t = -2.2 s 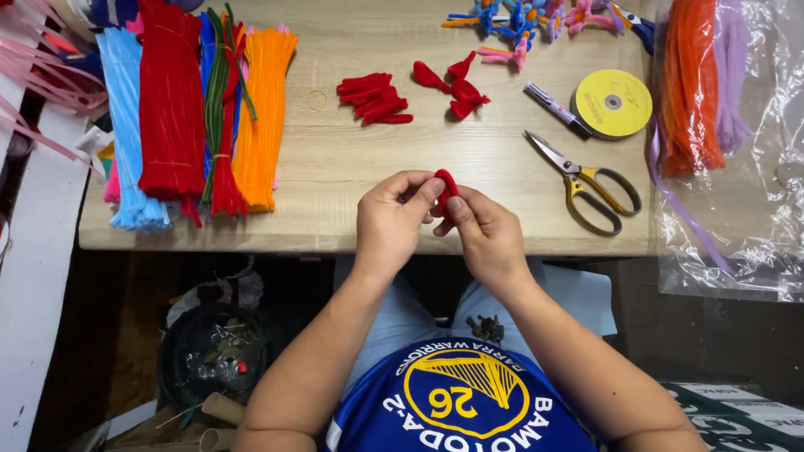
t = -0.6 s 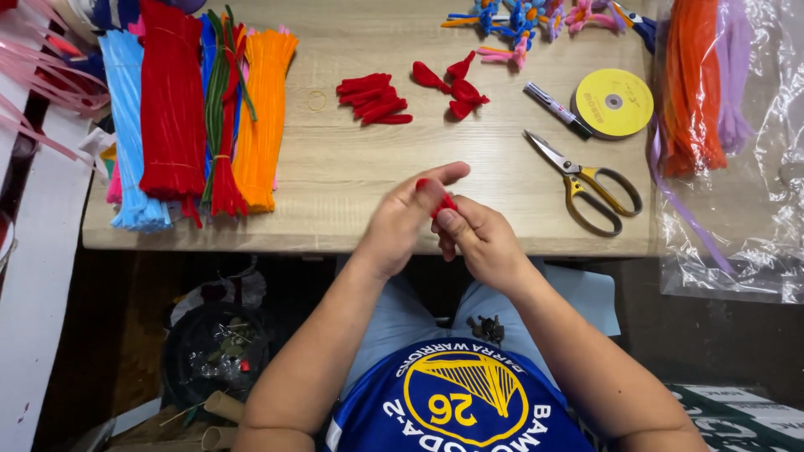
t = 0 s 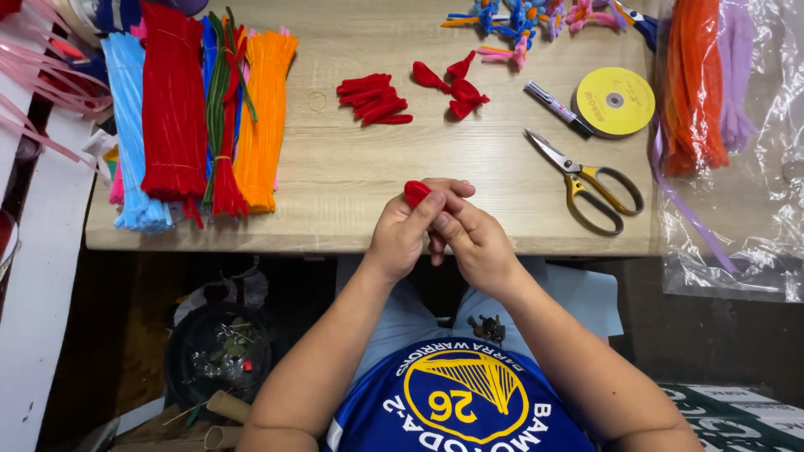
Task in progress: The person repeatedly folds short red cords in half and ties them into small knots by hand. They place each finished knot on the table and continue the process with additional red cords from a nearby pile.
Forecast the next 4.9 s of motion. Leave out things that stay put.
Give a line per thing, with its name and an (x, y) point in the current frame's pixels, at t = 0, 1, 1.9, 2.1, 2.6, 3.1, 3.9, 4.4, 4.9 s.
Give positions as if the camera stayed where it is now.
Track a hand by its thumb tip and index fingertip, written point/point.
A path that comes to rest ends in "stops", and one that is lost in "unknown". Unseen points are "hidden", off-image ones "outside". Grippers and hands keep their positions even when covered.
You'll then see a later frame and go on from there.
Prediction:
red pipe cleaner knot: (421, 196) (427, 191) (429, 193) (428, 186) (429, 182) (417, 176) (417, 176) (416, 175) (424, 208)
left hand: (440, 189)/(462, 205) (378, 224)/(453, 206) (406, 197)/(456, 191) (405, 196)/(454, 191) (408, 197)/(459, 190) (392, 187)/(438, 156) (410, 199)/(434, 159) (402, 200)/(421, 155) (423, 210)/(422, 229)
right hand: (436, 214)/(418, 221) (443, 204)/(426, 221) (432, 210)/(421, 226) (425, 210)/(412, 227) (429, 209)/(418, 224) (429, 212)/(445, 172) (438, 195)/(445, 180) (443, 188)/(444, 183) (431, 206)/(431, 203)

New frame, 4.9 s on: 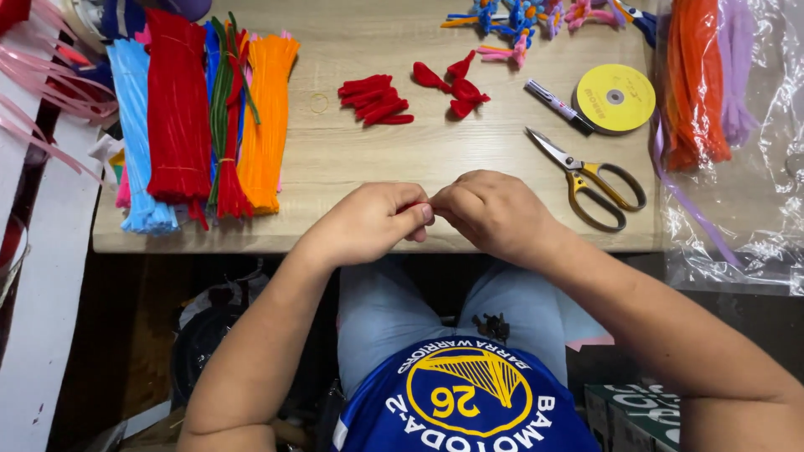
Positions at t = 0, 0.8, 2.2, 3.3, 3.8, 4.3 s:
red pipe cleaner knot: (428, 207) (438, 209) (431, 178) (441, 205) (445, 205) (447, 213)
left hand: (428, 209)/(427, 228) (427, 215)/(434, 231) (423, 185)/(430, 202) (440, 215)/(440, 234) stops
right hand: (435, 205)/(436, 201) (445, 207)/(449, 203) (453, 187)/(447, 171) (445, 207)/(449, 198) (449, 197)/(445, 189) (452, 216)/(455, 215)

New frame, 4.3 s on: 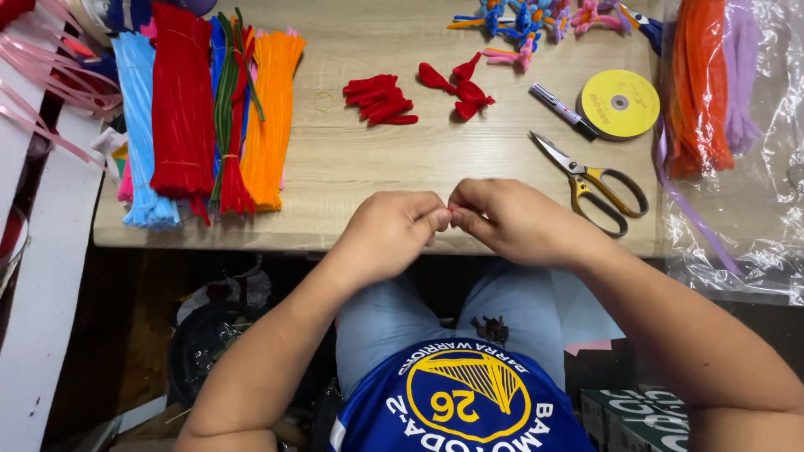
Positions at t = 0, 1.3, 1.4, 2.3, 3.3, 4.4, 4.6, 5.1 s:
red pipe cleaner knot: (450, 213) (447, 205) (448, 207) (454, 235) (449, 240) (451, 246) (458, 243) (440, 195)
left hand: (442, 214)/(445, 229) (447, 213)/(442, 227) (445, 212)/(444, 226) (442, 237)/(437, 242) (440, 244)/(440, 255) (449, 248)/(432, 251) (453, 246)/(440, 244) (446, 195)/(452, 179)
right hand: (455, 216)/(458, 215) (451, 206)/(456, 203) (448, 205)/(454, 204) (459, 236)/(461, 252) (448, 245)/(447, 229) (461, 247)/(460, 257) (465, 247)/(462, 268) (458, 212)/(449, 221)

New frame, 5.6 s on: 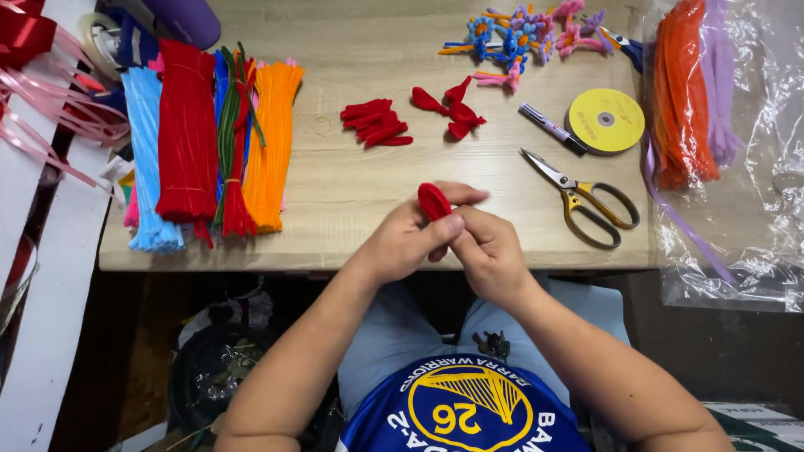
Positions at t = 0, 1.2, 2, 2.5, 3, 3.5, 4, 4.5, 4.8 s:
red pipe cleaner knot: (435, 203) (444, 200) (451, 202) (451, 203) (451, 201) (443, 198) (437, 202) (434, 199) (442, 199)
left hand: (462, 217)/(483, 192) (462, 203)/(492, 191) (444, 200)/(443, 194) (442, 202)/(443, 195) (446, 203)/(444, 194) (450, 197)/(441, 167) (439, 179)/(448, 170) (446, 193)/(468, 189) (446, 205)/(433, 167)
right hand: (445, 223)/(435, 245) (451, 209)/(439, 232) (454, 207)/(450, 203) (458, 203)/(454, 208) (460, 204)/(455, 210) (448, 210)/(440, 221) (443, 210)/(435, 222) (443, 220)/(434, 224) (450, 216)/(442, 224)

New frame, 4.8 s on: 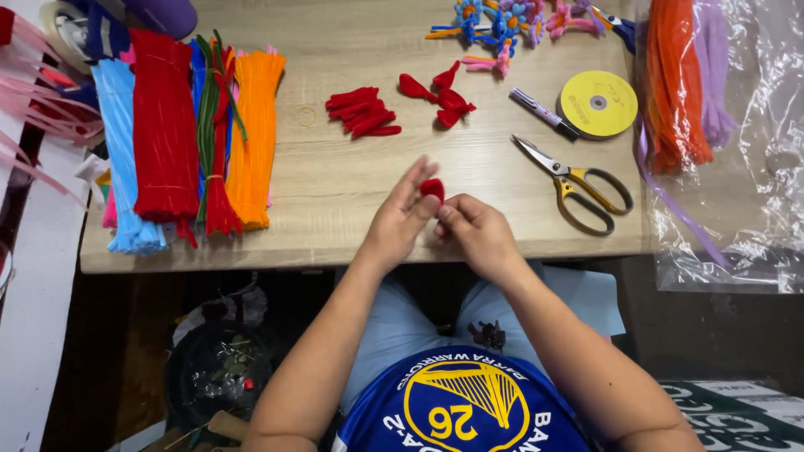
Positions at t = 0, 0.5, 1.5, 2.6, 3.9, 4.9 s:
red pipe cleaner knot: (432, 191) (442, 102) stops
short red pipe cleaner: hidden hidden hidden hidden (412, 174) (389, 175)
short red pipe cleaner: hidden hidden hidden hidden (449, 147) (420, 170)
left hand: (435, 198)/(422, 158) (399, 204)/(393, 175) (140, 135)/(139, 132) (350, 141)/(346, 119) (413, 179)/(410, 173) (405, 168)/(404, 163)
right hand: (440, 208)/(433, 216) (466, 128)/(458, 123) (463, 143)/(451, 141) (461, 146)/(449, 140) (465, 130)/(456, 124) (434, 162)/(427, 153)

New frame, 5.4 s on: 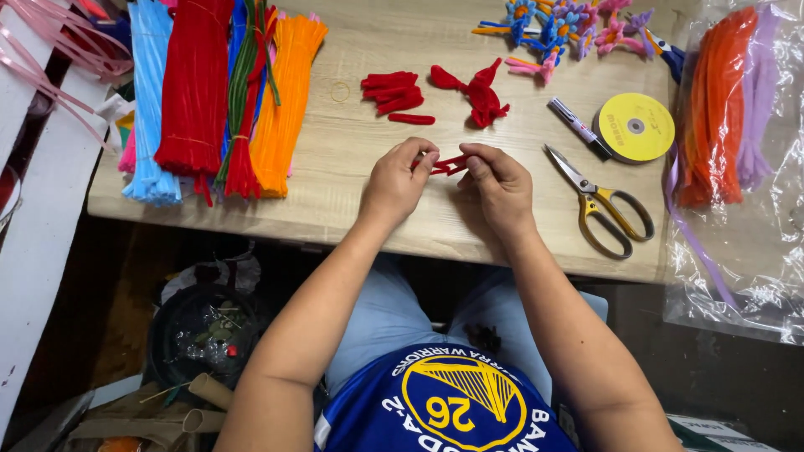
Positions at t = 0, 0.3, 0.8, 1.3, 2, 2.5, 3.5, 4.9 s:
short red pipe cleaner: (425, 166) (426, 166) (421, 163) (421, 152) (413, 149) (411, 148) (405, 154) (438, 165)
short red pipe cleaner: (455, 164) (451, 169) (447, 166) (446, 171) (435, 174) (427, 173) (421, 161) (455, 154)
left hand: (433, 154)/(434, 152) (435, 154)/(436, 151) (432, 147)/(436, 140) (402, 162)/(388, 118) (423, 141)/(435, 142) (416, 157)/(422, 158) (410, 156)/(406, 155) (440, 172)/(437, 174)
right hand: (471, 159)/(465, 148) (457, 163)/(455, 147) (445, 176)/(442, 166) (442, 174)/(441, 182) (434, 183)/(435, 184) (426, 182)/(429, 187) (431, 166)/(434, 160) (464, 147)/(459, 140)

